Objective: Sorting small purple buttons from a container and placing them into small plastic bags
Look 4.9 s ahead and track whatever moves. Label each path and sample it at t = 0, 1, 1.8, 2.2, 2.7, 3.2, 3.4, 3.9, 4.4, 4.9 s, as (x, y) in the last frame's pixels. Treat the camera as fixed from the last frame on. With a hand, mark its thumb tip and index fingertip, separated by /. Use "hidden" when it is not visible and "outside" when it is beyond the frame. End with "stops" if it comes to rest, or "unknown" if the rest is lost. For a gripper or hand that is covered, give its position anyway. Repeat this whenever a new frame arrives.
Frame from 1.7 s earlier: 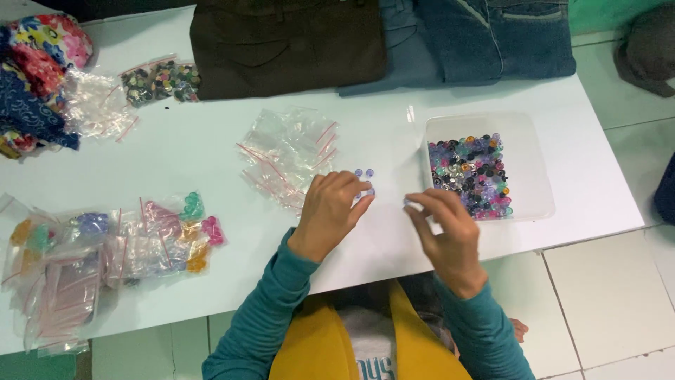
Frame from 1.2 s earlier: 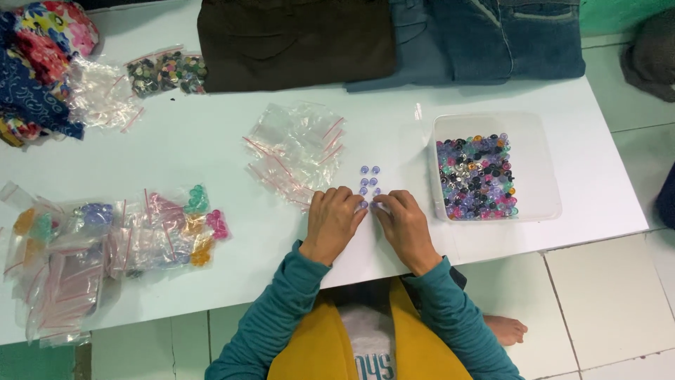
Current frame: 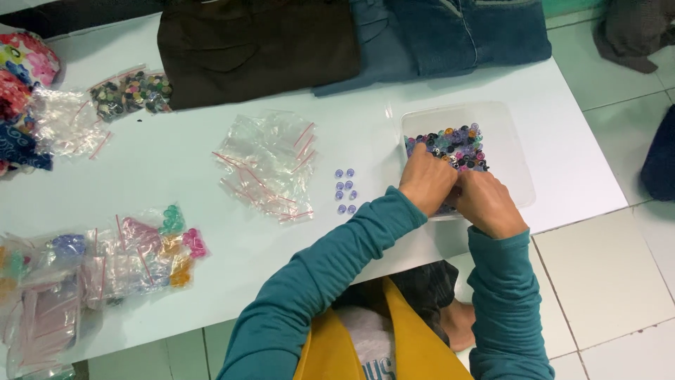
small purple button: hidden (408, 210) (357, 224) stops
left hand: (442, 176)/(440, 185) (356, 209)/(352, 206) (336, 223)/(334, 217) (342, 168)/(343, 163) (342, 174)/(343, 169) (341, 186)/(340, 165) (344, 194)/(339, 163) (346, 215)/(341, 161) (343, 236)/(341, 165) (311, 172)/(311, 161)
right hand: (458, 197)/(455, 198) (407, 215)/(403, 207) (359, 224)/(355, 217) (353, 169)/(351, 164) (353, 174)/(350, 167) (349, 181)/(349, 168) (348, 186)/(350, 169) (347, 206)/(349, 175) (349, 221)/(350, 180) (325, 150)/(313, 136)

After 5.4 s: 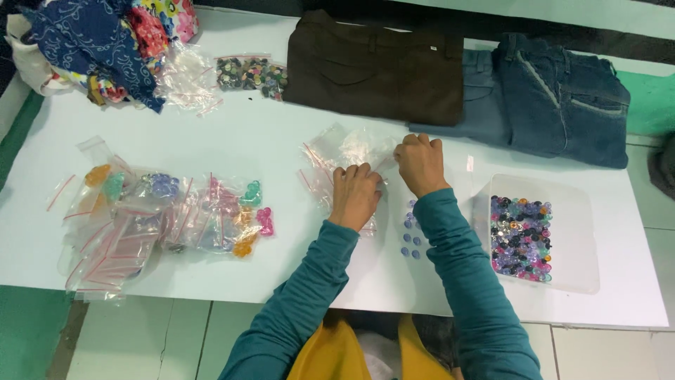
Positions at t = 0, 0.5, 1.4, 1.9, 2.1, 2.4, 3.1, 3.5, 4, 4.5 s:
small clear zip bag: (386, 160) (399, 187) (415, 192) (416, 188) (408, 179) (406, 183) (410, 186) stops
left hand: (377, 194)/(378, 182) (412, 188)/(409, 173) (421, 199)/(421, 187) (428, 207)/(424, 173) (420, 196)/(412, 164) (421, 200)/(413, 167) (424, 204)/(418, 170) stops
right hand: (400, 157)/(401, 157) (421, 191)/(419, 188) (425, 197)/(425, 192) (436, 198)/(431, 191) (440, 192)/(439, 186) (419, 200)/(423, 196) (425, 201)/(428, 200) (418, 204)/(422, 199) (428, 193)/(431, 189) (443, 188)/(442, 177)

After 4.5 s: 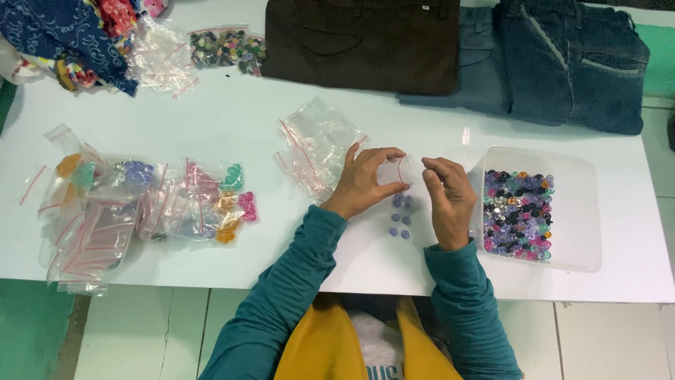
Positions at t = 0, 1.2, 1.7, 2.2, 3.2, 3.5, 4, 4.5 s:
small clear zip bag: (395, 172) (393, 172) (393, 173) (397, 173) (378, 155) (378, 155) (381, 160) (383, 166)
left hand: (407, 188)/(404, 154) (408, 189)/(403, 153) (407, 190)/(403, 155) (409, 190)/(405, 157) (396, 165)/(379, 135) (398, 166)/(379, 136) (401, 172)/(384, 141) (399, 178)/(391, 145)
right hand: (428, 170)/(428, 159) (463, 169)/(443, 147) (435, 202)/(444, 147) (435, 202)/(445, 150) (392, 177)/(392, 167) (384, 182)/(385, 177) (395, 169)/(398, 167) (403, 168)/(399, 156)

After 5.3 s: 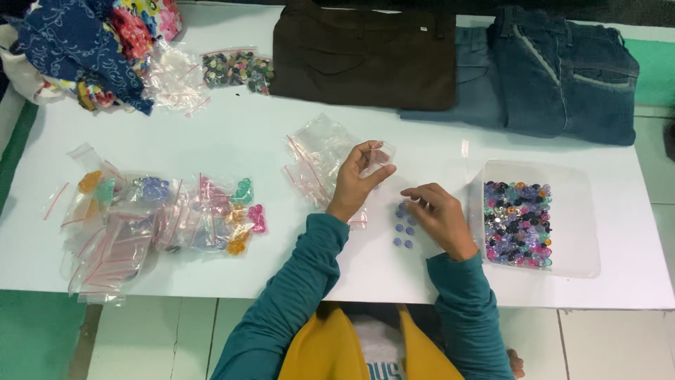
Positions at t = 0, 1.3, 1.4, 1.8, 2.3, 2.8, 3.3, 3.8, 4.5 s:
small clear zip bag: (377, 159) (386, 171) (385, 172) (392, 179) (396, 187) (393, 184) (401, 195) (398, 188) (393, 189)
small purple button: (400, 213) (400, 213) (397, 217) (423, 187) hidden hidden hidden hidden hidden
small purple button: (399, 227) (399, 227) (399, 227) (399, 227) (399, 227) (394, 227) (413, 193) hidden hidden
small purple button: (409, 230) (409, 230) (409, 230) (409, 230) (409, 230) (413, 215) (419, 195) hidden hidden
small purple button: (397, 242) (397, 242) (397, 242) (397, 242) (397, 242) (397, 242) (397, 242) (382, 248) hidden
left hand: (394, 170)/(379, 144) (400, 183)/(389, 153) (402, 185)/(390, 154) (406, 192)/(398, 161) (408, 201)/(403, 171) (406, 199)/(402, 169) (414, 214)/(412, 183) (412, 206)/(407, 175) (410, 207)/(401, 172)
right hand: (404, 204)/(403, 193) (402, 217)/(398, 205) (401, 220)/(396, 211) (425, 191)/(426, 181) (423, 194)/(421, 185) (399, 227)/(395, 221) (418, 197)/(421, 187) (380, 249)/(382, 238) (416, 189)/(418, 179)

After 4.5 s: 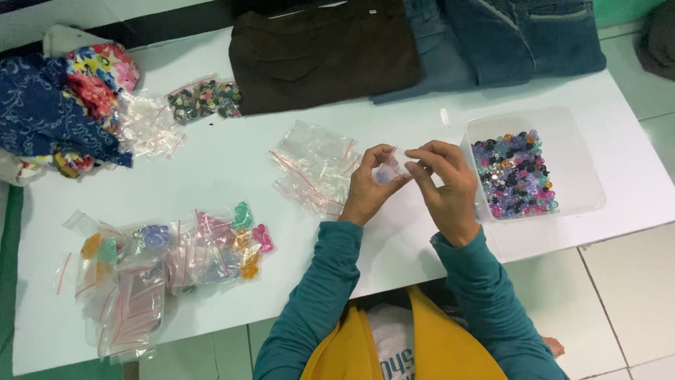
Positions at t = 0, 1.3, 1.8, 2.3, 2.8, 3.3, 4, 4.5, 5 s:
small clear zip bag: (388, 169) (406, 157) (400, 159) (377, 147) (376, 146) (371, 145) (361, 140) stops
left hand: (410, 181)/(392, 150) (405, 169)/(402, 161) (397, 168)/(395, 165) (381, 154)/(380, 152) (382, 153)/(379, 152) (377, 151)/(375, 145) (365, 146)/(365, 147) stops
right hand: (410, 161)/(410, 150) (404, 162)/(407, 153) (402, 161)/(403, 155) (419, 150)/(400, 145) (437, 136)/(404, 140) stops

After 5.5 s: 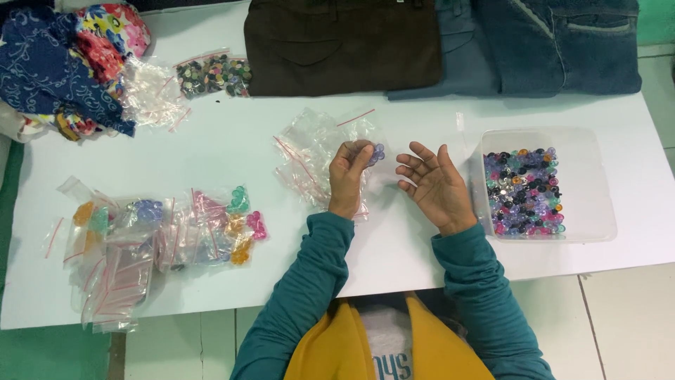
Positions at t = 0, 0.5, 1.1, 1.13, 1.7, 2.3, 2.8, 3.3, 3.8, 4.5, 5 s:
small clear zip bag: (363, 137) (364, 138) (364, 138) (365, 138) (365, 138) (365, 139) (366, 139) (383, 145) (409, 170) (339, 217) (244, 235)
left hand: (371, 146)/(367, 144) (372, 147)/(369, 144) (373, 148)/(369, 145) (372, 148)/(369, 144) (372, 148)/(369, 143) (373, 148)/(370, 144) (373, 148)/(370, 145) (387, 155)/(385, 150) (410, 186)/(408, 166) (338, 214)/(336, 212) (264, 270)/(262, 261)
right hand: (445, 146)/(410, 145) (447, 146)/(412, 145) (447, 147)/(413, 145) (447, 147)/(413, 144) (438, 151)/(413, 144) (443, 149)/(414, 144) (444, 148)/(416, 144) (445, 147)/(419, 141) (429, 155)/(424, 147) (353, 206)/(351, 198) (228, 229)/(226, 220)

